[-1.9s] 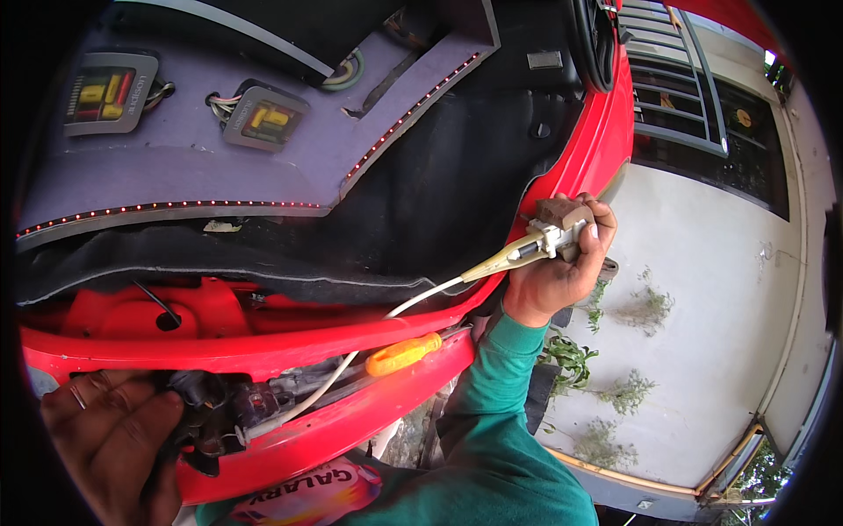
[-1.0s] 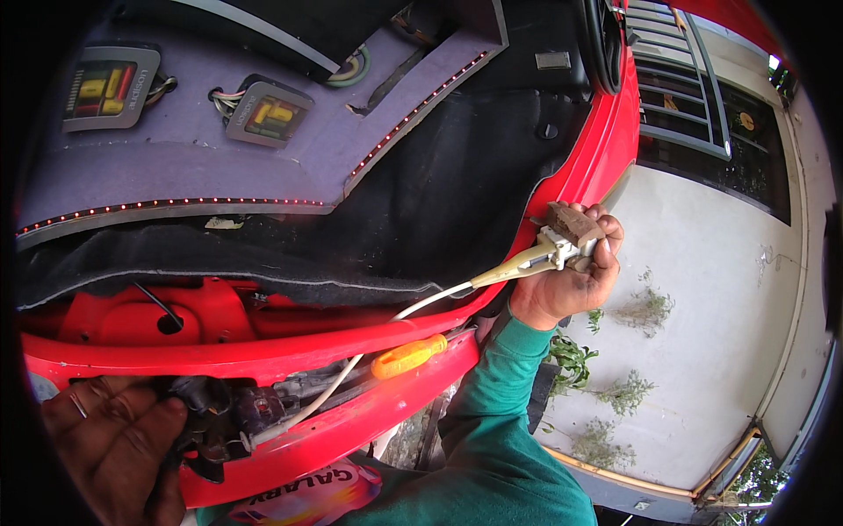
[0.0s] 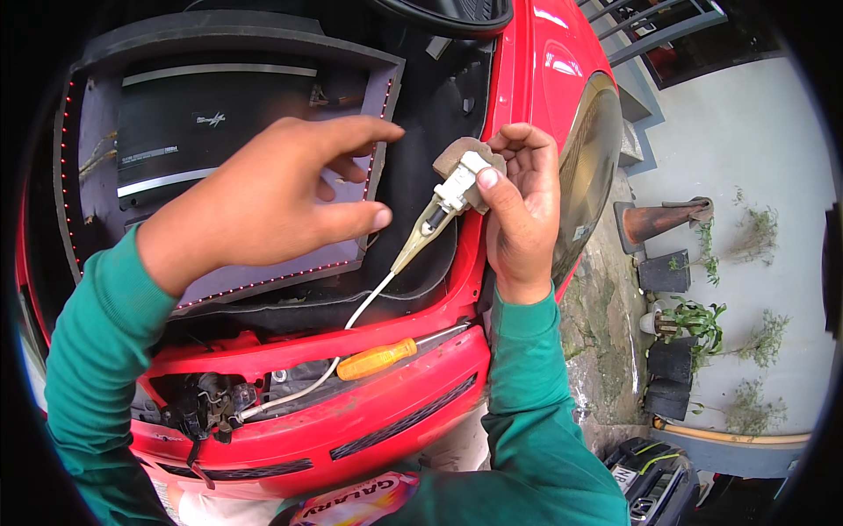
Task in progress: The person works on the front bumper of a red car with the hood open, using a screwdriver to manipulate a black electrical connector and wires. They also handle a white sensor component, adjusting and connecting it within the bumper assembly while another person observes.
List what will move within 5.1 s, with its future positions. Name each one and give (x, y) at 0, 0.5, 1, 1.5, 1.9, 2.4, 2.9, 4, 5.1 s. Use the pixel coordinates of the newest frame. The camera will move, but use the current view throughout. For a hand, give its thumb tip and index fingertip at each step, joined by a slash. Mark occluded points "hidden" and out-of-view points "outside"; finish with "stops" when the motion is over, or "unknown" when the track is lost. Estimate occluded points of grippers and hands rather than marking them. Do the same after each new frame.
white actuator with foam wrap and cable: (460, 183) (466, 190) (455, 177) (459, 183) (435, 167) (421, 171) (428, 156) (411, 160) (417, 151)
left hand: (362, 221)/(385, 143) (463, 163)/(476, 172) (441, 174)/(464, 171) (439, 205)/(465, 180) (461, 193)/(450, 148) (441, 182)/(444, 131) (436, 135)/(418, 141) (433, 141)/(412, 151) (444, 121)/(435, 127)
right hand: (485, 172)/(507, 127) (489, 194)/(518, 140) (483, 179)/(499, 141) (492, 182)/(507, 141) (486, 195)/(502, 133) (462, 175)/(467, 154) (477, 138)/(484, 108) (453, 174)/(458, 163) (453, 175)/(467, 164)

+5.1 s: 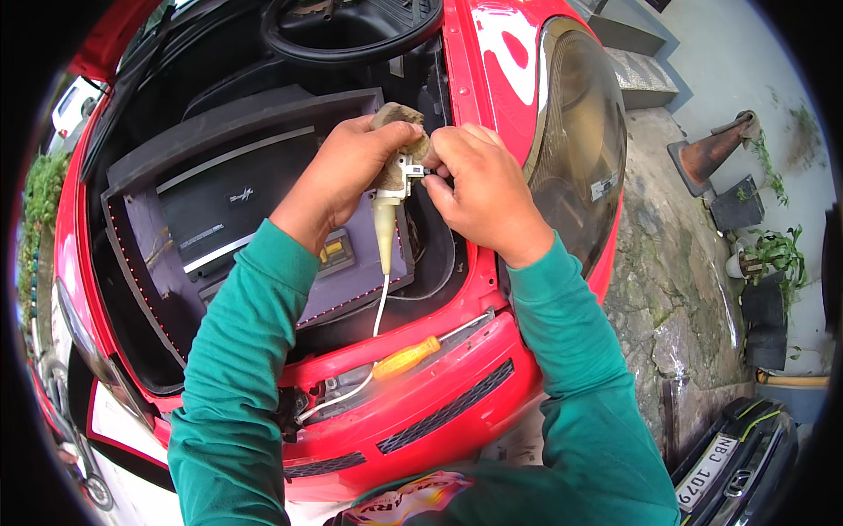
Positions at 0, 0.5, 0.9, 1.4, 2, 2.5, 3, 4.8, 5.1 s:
white actuator with foam wrap and cable: (396, 168) (402, 180) (390, 181) (411, 171) (441, 179) (426, 172) (427, 170) (442, 188) (461, 191)
left hand: (411, 133)/(412, 140) (407, 137)/(403, 153) (381, 134)/(392, 138) (393, 195)/(416, 159) (431, 254)/(434, 233) (439, 227)/(445, 235) (444, 226)/(442, 236) (415, 257)/(441, 227) (413, 283)/(456, 226)
right hand: (435, 178)/(440, 164) (434, 177)/(438, 167) (426, 176)/(434, 163) (440, 175)/(443, 104) (436, 174)/(434, 88) (420, 206)/(420, 107) (412, 193)/(416, 129) (444, 171)/(433, 100) (458, 179)/(443, 115)

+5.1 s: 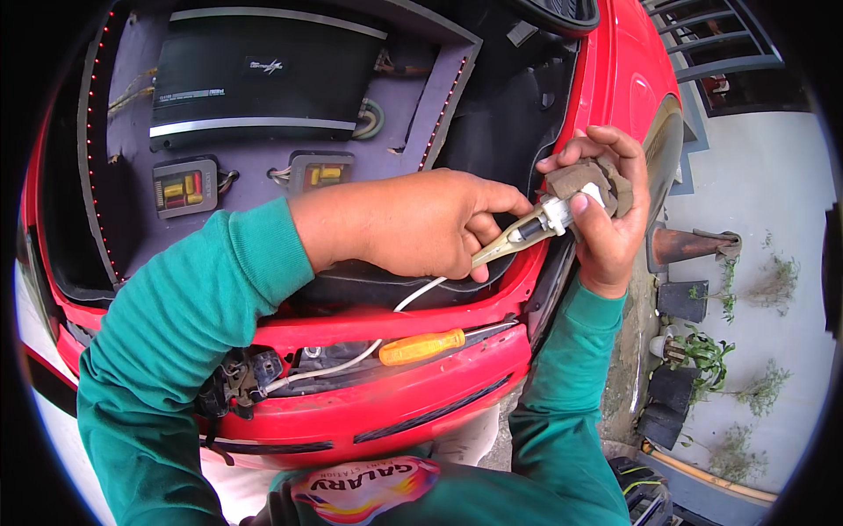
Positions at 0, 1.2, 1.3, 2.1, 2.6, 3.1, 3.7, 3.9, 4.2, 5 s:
white actuator with foam wrap and cable: (566, 204) (567, 205) (566, 205) (560, 201) (571, 209) (577, 216) (568, 215) (556, 187) (527, 152) (553, 176)
yellow-handled screwdriver: (441, 343) (441, 343) (441, 343) (441, 343) (441, 343) (441, 343) (441, 343) (441, 343) (441, 343) (657, 334)
left hand: (463, 266)/(523, 225) (531, 247)/(530, 249) (532, 247)/(531, 249) (536, 244)/(535, 243) (537, 241)/(535, 223) (547, 244)/(544, 219) (543, 246)/(549, 226) (534, 243)/(539, 198) (517, 215)/(528, 188) (529, 231)/(534, 184)
right hand: (579, 195)/(591, 127) (574, 187)/(586, 142) (574, 187)/(585, 142) (574, 168)/(572, 146) (584, 182)/(587, 160) (600, 211)/(606, 183) (590, 198)/(602, 167) (589, 168)/(613, 124) (483, 353)/(479, 325) (669, 400)/(659, 336)

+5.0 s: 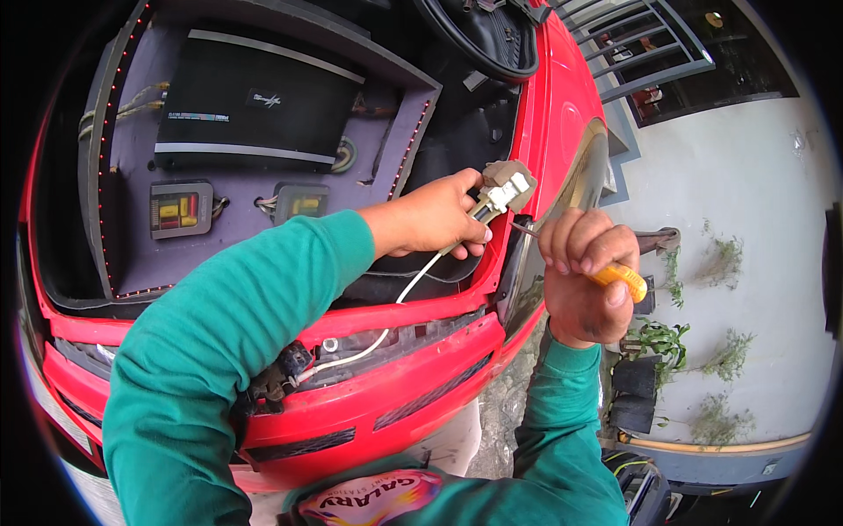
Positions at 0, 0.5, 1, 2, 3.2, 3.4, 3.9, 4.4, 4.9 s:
white actuator with foam wrap and cable: (504, 192) (506, 193) (494, 187) (468, 173) (476, 179) stops
yellow-handled screwdriver: (595, 268) (549, 261) (575, 230) hidden (511, 252) (517, 254) (522, 252) (519, 249) (510, 259)
left hand: (491, 234)/(490, 200) (490, 235)/(491, 210) (491, 194)/(482, 202) (470, 181)/(469, 184) (496, 169)/(466, 190) (497, 169)/(466, 193) (500, 170)/(470, 195) (502, 166)/(478, 196) (504, 166)/(485, 195)
right hand: (615, 302)/(598, 272) (509, 264)/(521, 258) (536, 217)/(529, 234) (497, 265)/(495, 239) (509, 262)/(515, 249) (514, 261)/(518, 245) (518, 258)/(522, 245) (517, 255)/(519, 242) (500, 266)/(511, 252)

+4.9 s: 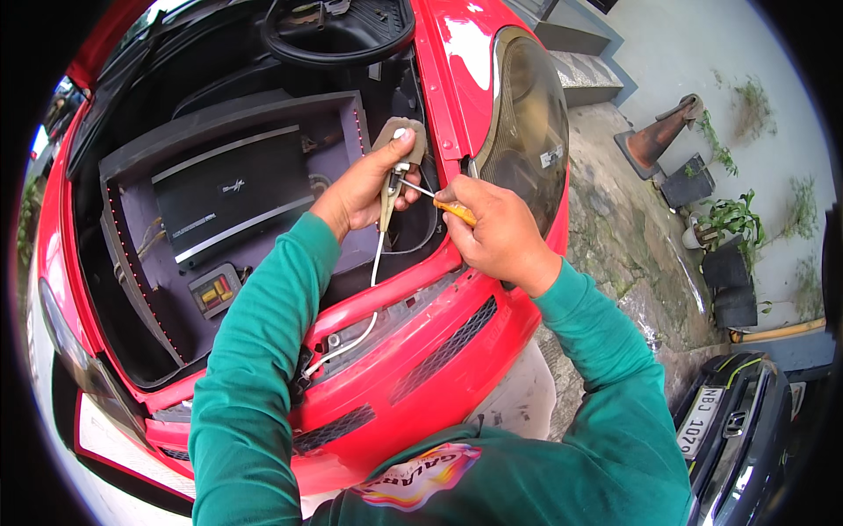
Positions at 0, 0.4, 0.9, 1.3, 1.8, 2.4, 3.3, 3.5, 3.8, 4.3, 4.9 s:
white actuator with foam wrap and cable: (399, 151) (396, 154) (421, 156) (409, 156) (416, 157) (426, 166) (421, 160) (417, 163) (416, 165) (421, 163) (393, 169)
yellow-handled screwdriver: (450, 206) (442, 216) (508, 160) (436, 119) (461, 124) (483, 156) (471, 141) (469, 146) (471, 154) (479, 156) (446, 164)
left hand: (408, 130)/(419, 161) (413, 141)/(418, 163) (415, 177)/(426, 168) (410, 188)/(420, 171) (399, 180)/(414, 163) (400, 184)/(410, 175) (402, 187)/(411, 171) (391, 183)/(403, 175) (389, 178)/(397, 180) (396, 180)/(402, 178) (373, 189)/(394, 175)
right hand: (450, 217)/(449, 200) (455, 230)/(450, 197) (488, 192)/(471, 160) (415, 143)/(420, 122) (436, 144)/(437, 118) (460, 172)/(457, 154) (443, 153)/(444, 140) (439, 159)/(442, 147) (443, 166)/(446, 157) (449, 162)/(454, 154) (422, 168)/(424, 159)

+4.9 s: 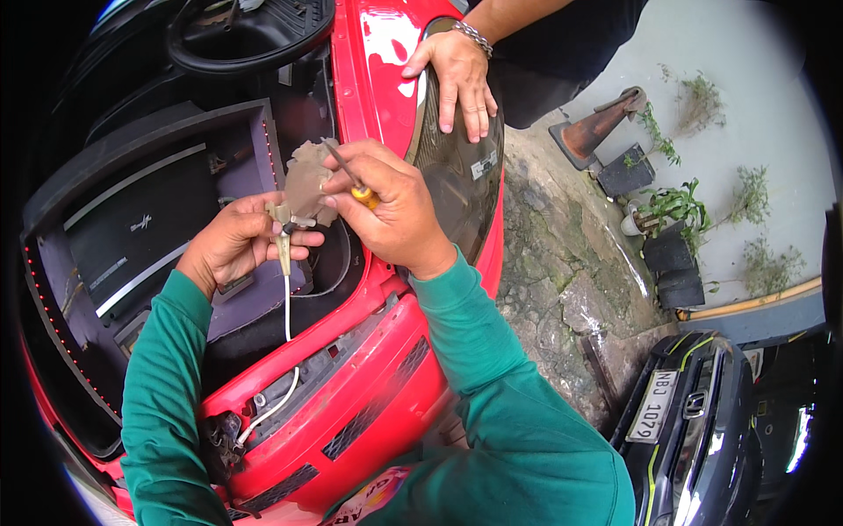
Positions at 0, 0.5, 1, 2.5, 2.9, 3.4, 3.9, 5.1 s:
white actuator with foam wrap and cable: (300, 197) (298, 200) (317, 185) (316, 175) (313, 185) (319, 174) (312, 172) (326, 178)
yellow-handled screwdriver: (360, 191) (350, 178) (373, 151) (358, 142) (358, 143) (359, 143) (351, 159) (367, 152)
left hand: (279, 223)/(305, 199) (275, 241)/(302, 211) (343, 246)/(338, 227) (337, 235)/(334, 202) (307, 249)/(324, 207) (305, 220)/(325, 212) (300, 214)/(322, 211) (317, 200)/(329, 220)
right hand: (332, 197)/(333, 187) (325, 190)/(326, 170) (345, 160)/(342, 145) (315, 145)/(322, 137) (313, 146)/(322, 143) (320, 150)/(324, 143) (308, 171)/(307, 138) (318, 184)/(330, 136)

